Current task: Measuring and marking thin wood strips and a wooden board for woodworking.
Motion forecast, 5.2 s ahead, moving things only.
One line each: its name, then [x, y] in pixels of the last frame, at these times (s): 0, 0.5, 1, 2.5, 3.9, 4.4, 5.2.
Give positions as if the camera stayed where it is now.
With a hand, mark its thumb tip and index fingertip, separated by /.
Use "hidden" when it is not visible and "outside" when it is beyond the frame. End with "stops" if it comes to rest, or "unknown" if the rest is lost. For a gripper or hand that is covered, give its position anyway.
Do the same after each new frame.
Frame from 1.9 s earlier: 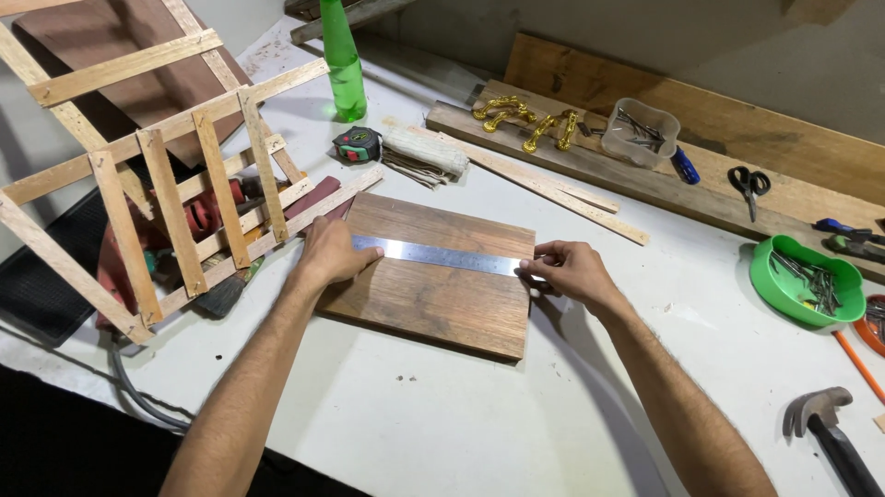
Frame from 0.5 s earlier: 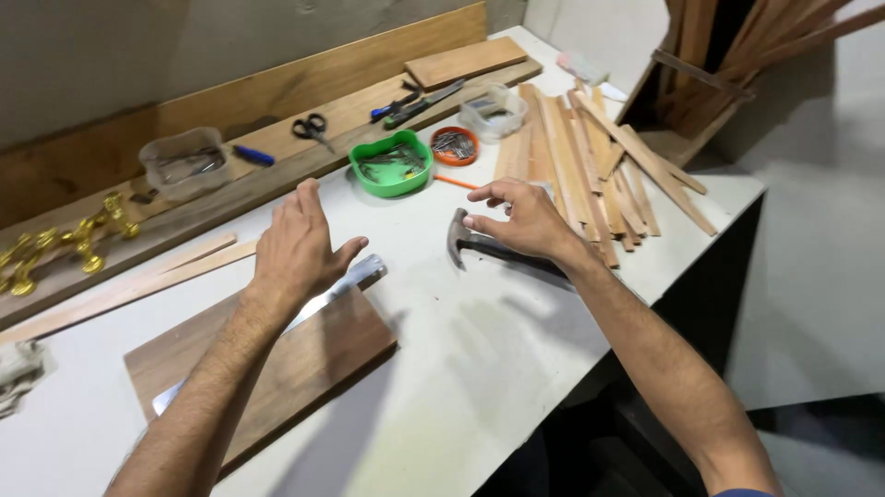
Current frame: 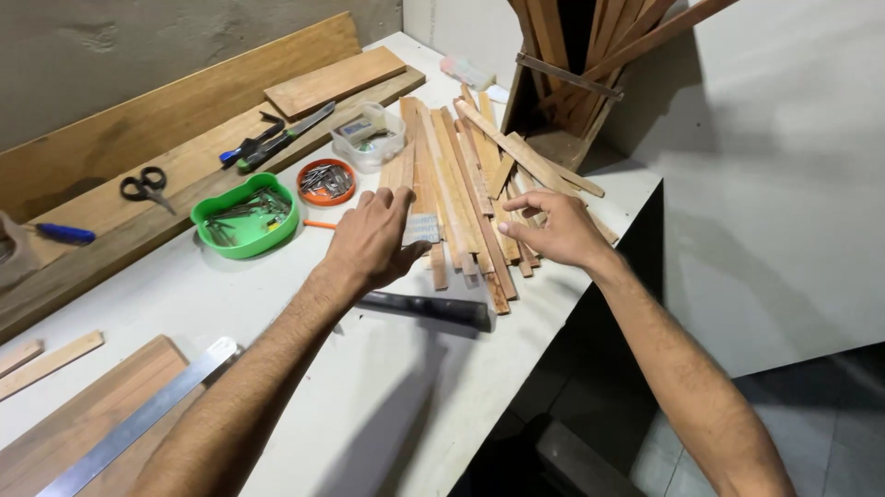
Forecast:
long dark brown wood strip: [472, 204] [472, 204] [472, 204] [482, 220] [483, 234] [497, 215] [451, 192]
left hand: [426, 248]/[404, 198] [477, 233]/[455, 195] [479, 230]/[454, 206] [474, 232]/[463, 213] [471, 237]/[463, 211] [473, 236]/[466, 189] [425, 165]/[429, 164]
right hand: [502, 230]/[507, 211] [521, 194]/[522, 187] [494, 214]/[501, 197] [500, 248]/[506, 249] [486, 255]/[494, 228] [510, 225]/[505, 214] [481, 222]/[468, 218]

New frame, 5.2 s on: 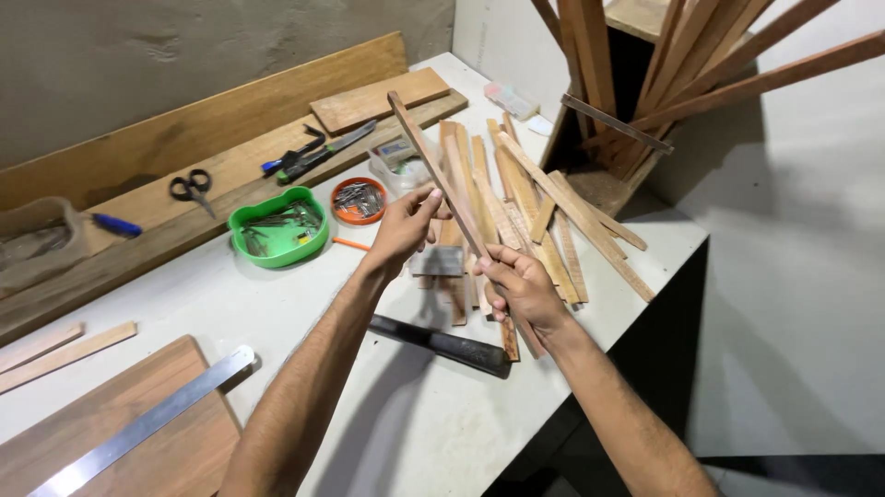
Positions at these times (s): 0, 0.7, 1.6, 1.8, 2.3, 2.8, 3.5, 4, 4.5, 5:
steel ruler: [135, 432] [135, 432] [135, 432] [135, 432] [169, 413] [181, 422] [176, 455] stops
long dark brown wood strip: [463, 221] [55, 364] outside [17, 469] [49, 447] stops
left hand: [438, 193]/[444, 190] outside/[6, 319] outside outside outside outside [82, 407]/[69, 397] [150, 340]/[137, 337] [247, 270]/[241, 256] [232, 284]/[220, 274]
right hand: [485, 260]/[474, 252] [210, 388]/[201, 400] [107, 407]/[111, 396] [129, 393]/[132, 384] [162, 429]/[162, 417] [182, 432]/[182, 423] [239, 364]/[239, 354] [256, 298]/[261, 285] [356, 240]/[361, 230] [358, 256]/[362, 250]

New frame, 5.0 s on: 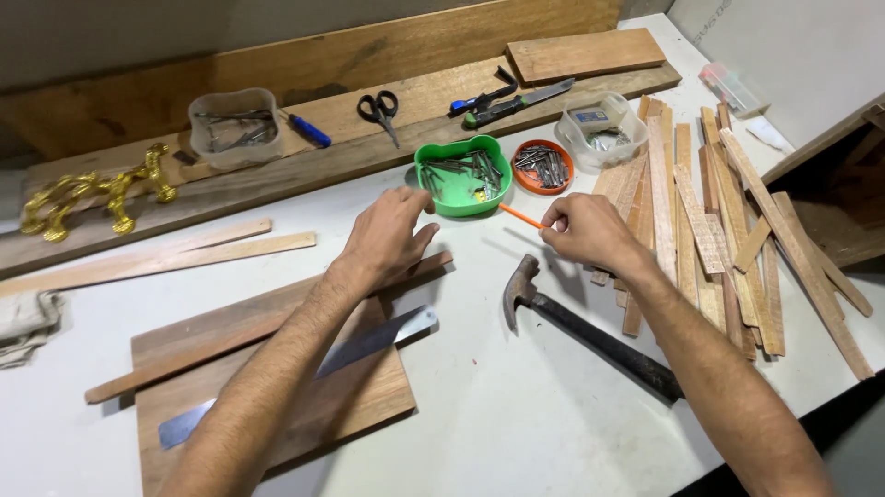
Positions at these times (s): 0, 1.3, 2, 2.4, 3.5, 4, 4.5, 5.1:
steel ruler: [326, 364] [326, 364] [326, 353] [274, 376] [117, 395] [186, 338] [234, 344] [305, 315]
orange pencil: [528, 220] [305, 350] [344, 334] [427, 316] [316, 294] [294, 289] [352, 281] [351, 294]
left hand: [437, 229]/[426, 215] [121, 424]/[44, 397] [183, 395]/[163, 368] [346, 381]/[327, 355] [251, 353]/[217, 341] [131, 373]/[105, 376] [89, 417]/[67, 391] [125, 402]/[112, 384]
right hand: [551, 232]/[553, 226] [288, 394]/[267, 378] [317, 393]/[315, 356] [414, 343]/[394, 314] [259, 330]/[241, 297] [260, 328]/[244, 305] [324, 323]/[306, 293] [322, 330]/[300, 308]

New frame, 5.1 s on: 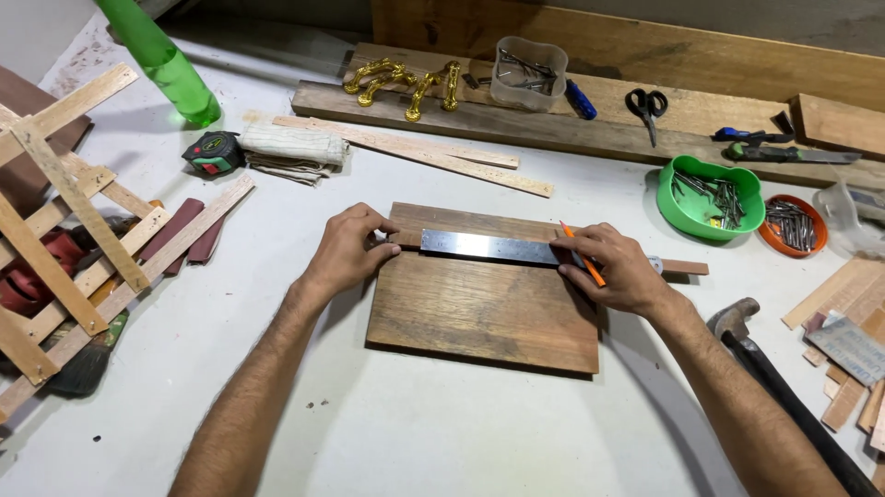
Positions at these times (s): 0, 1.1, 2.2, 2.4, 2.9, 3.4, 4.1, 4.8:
steel ruler: [536, 253] [517, 269] [500, 268] [503, 267] [503, 267] [503, 267] [488, 269] [487, 261]
orange pencil: [582, 254] [554, 267] [516, 238] [516, 238] [524, 233] [597, 217] [691, 365] [680, 320]
left hand: [398, 247]/[393, 230] [446, 276]/[438, 253] [436, 260]/[440, 252] [435, 257]/[442, 252] [434, 258]/[442, 251] [491, 241]/[488, 227] [590, 280]/[593, 260] [517, 267]/[519, 253]
right hand: [561, 270]/[553, 243] [535, 280]/[534, 262] [493, 248]/[492, 245] [491, 251]/[490, 248] [498, 231]/[488, 222] [587, 230]/[582, 232] [646, 313]/[662, 299] [573, 277]/[570, 265]

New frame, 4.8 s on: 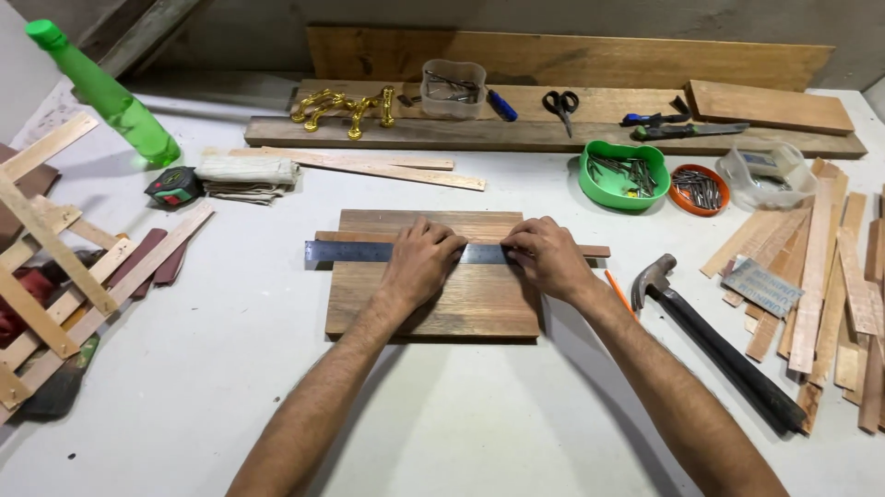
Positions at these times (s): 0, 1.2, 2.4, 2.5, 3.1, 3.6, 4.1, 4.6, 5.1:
steel ruler: [431, 253] [474, 284] [481, 279] [493, 282] [473, 252] [458, 236] [452, 241] [453, 246] [449, 251]
long dark brown wood strip: [467, 242] [439, 242] [411, 233] [411, 233] [411, 233] [414, 226] [397, 228] [401, 228] [405, 230]
left hand: [460, 256]/[461, 242] [326, 243]/[323, 231] [474, 278]/[470, 266] [486, 282]/[482, 270] [451, 268]/[449, 241] [344, 262]/[331, 225] [344, 264]/[337, 229] [337, 262]/[334, 231] [343, 240]/[336, 236]
right hand: [511, 256]/[507, 246] [504, 245]/[500, 236] [559, 298]/[542, 262] [565, 298]/[546, 263] [496, 271]/[487, 232] [467, 251]/[457, 226] [463, 253]/[456, 230] [462, 261]/[456, 236] [460, 268]/[452, 239]

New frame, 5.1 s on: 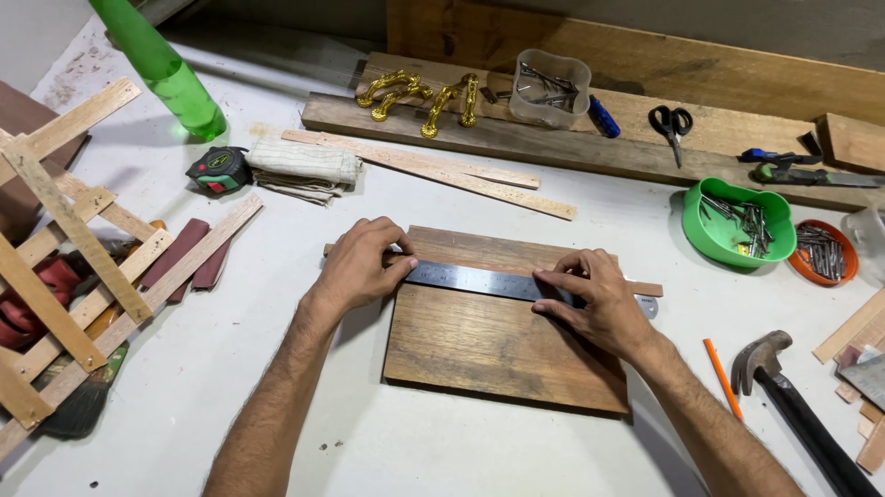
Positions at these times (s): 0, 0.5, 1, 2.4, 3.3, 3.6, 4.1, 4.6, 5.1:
orange pencil: [723, 380] [723, 380] [723, 380] [611, 328] [535, 258] [529, 257] [535, 255] [528, 256] [529, 259]
left hand: [413, 263]/[404, 256] [408, 260]/[401, 251] [540, 246]/[535, 228] [635, 298]/[632, 280] [498, 323]/[479, 286] [498, 321]/[479, 282] stops
right hand: [539, 313]/[535, 278] [534, 307]/[536, 275] [738, 313]/[746, 299] [607, 347]/[611, 348] [512, 271]/[510, 261] [509, 271]/[506, 260] [512, 261]/[505, 253] [507, 266]/[500, 260] [507, 271]/[501, 264]

